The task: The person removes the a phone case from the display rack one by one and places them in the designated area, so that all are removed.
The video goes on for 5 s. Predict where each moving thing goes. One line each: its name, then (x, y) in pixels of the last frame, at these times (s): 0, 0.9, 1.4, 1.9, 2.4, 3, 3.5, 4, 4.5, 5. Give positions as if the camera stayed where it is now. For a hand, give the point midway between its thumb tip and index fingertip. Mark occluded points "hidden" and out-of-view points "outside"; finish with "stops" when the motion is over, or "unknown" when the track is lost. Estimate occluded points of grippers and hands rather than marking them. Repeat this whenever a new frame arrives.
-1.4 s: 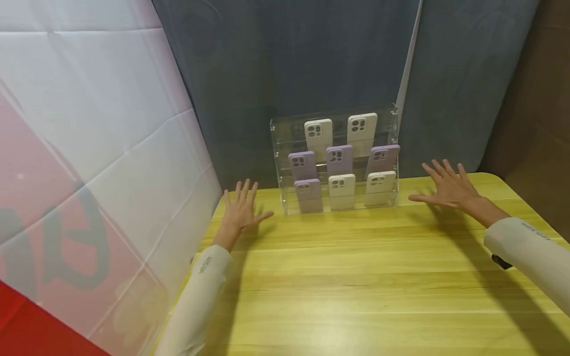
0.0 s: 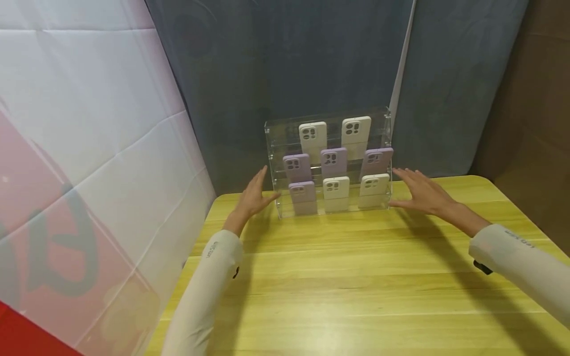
white phone case: (373, 190) (373, 190) (372, 190) (373, 184) (372, 176) (363, 190) (339, 203) (318, 218) (301, 228) (285, 237)
right hand: (378, 187) (370, 182) (370, 178) (372, 173) (373, 164) (361, 170) (338, 182) (316, 196) (297, 205) (282, 214)

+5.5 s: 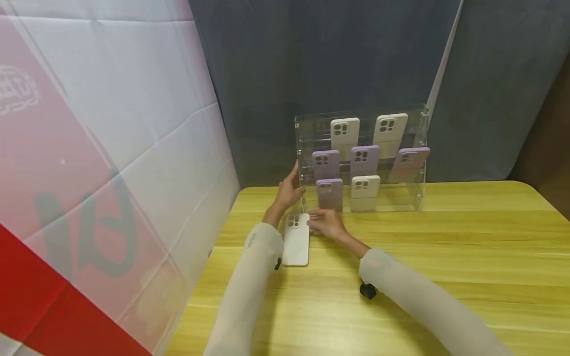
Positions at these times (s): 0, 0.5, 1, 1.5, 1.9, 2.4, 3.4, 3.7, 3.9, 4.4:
right hand: (296, 217) (288, 221) (287, 222) (288, 222) (291, 222) (300, 220) (330, 217) (339, 217) (344, 216) (357, 210)

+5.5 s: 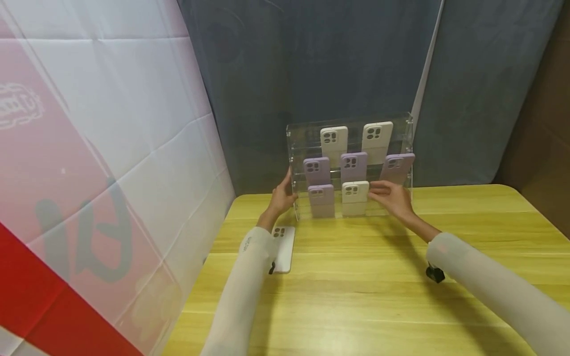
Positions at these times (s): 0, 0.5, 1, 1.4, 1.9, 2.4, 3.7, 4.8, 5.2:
white phone case: (354, 198) (354, 197) (355, 194) (354, 188) (352, 185) (346, 192) (319, 219) (307, 238) (306, 243)
right hand: (356, 189) (352, 185) (353, 181) (353, 177) (352, 171) (346, 173) (316, 198) (306, 217) (306, 223)

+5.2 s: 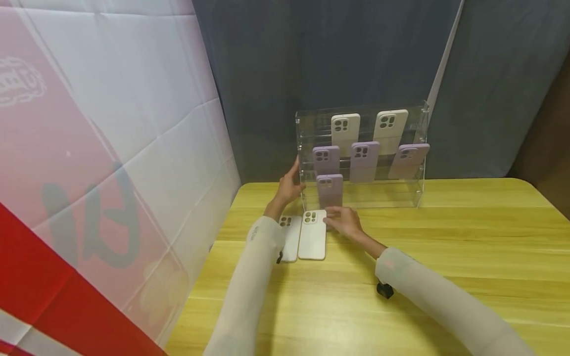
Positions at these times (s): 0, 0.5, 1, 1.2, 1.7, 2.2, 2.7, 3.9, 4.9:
purple phone case: (330, 191) (330, 191) (330, 191) (330, 191) (330, 191) (330, 191) (330, 191) (333, 190) (343, 176)
right hand: (313, 214) (311, 217) (311, 218) (312, 217) (322, 210) (332, 199) (333, 188) (326, 177) (335, 162)

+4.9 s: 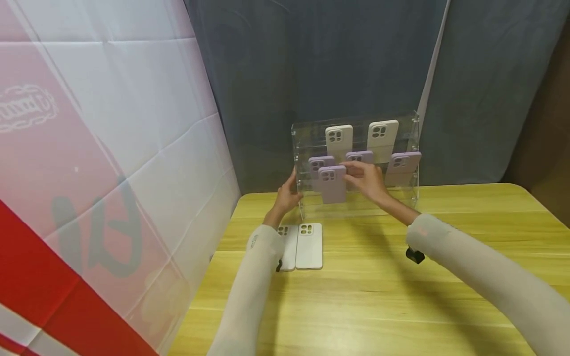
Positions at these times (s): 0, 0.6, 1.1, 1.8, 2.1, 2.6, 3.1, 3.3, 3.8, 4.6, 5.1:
purple phone case: (333, 184) (336, 193) (335, 211) (334, 218) (334, 225) (335, 234) (336, 240) stops
right hand: (330, 171) (333, 175) (331, 192) (330, 198) (331, 203) (331, 211) (333, 219) (332, 221) (331, 222) (332, 221) (338, 215)

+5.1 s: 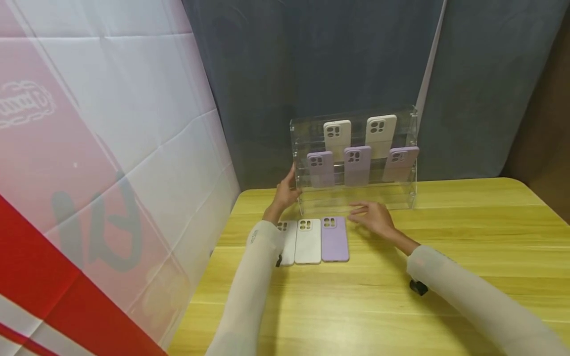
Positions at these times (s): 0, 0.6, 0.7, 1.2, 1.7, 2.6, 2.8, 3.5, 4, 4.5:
purple phone case: (400, 163) (400, 163) (400, 163) (400, 163) (400, 163) (400, 163) (400, 164) (397, 162) (393, 158) (386, 159)
right hand: (337, 210) (354, 200) (358, 198) (371, 187) (386, 179) (402, 163) (401, 157) (398, 151) (394, 147) (389, 147)

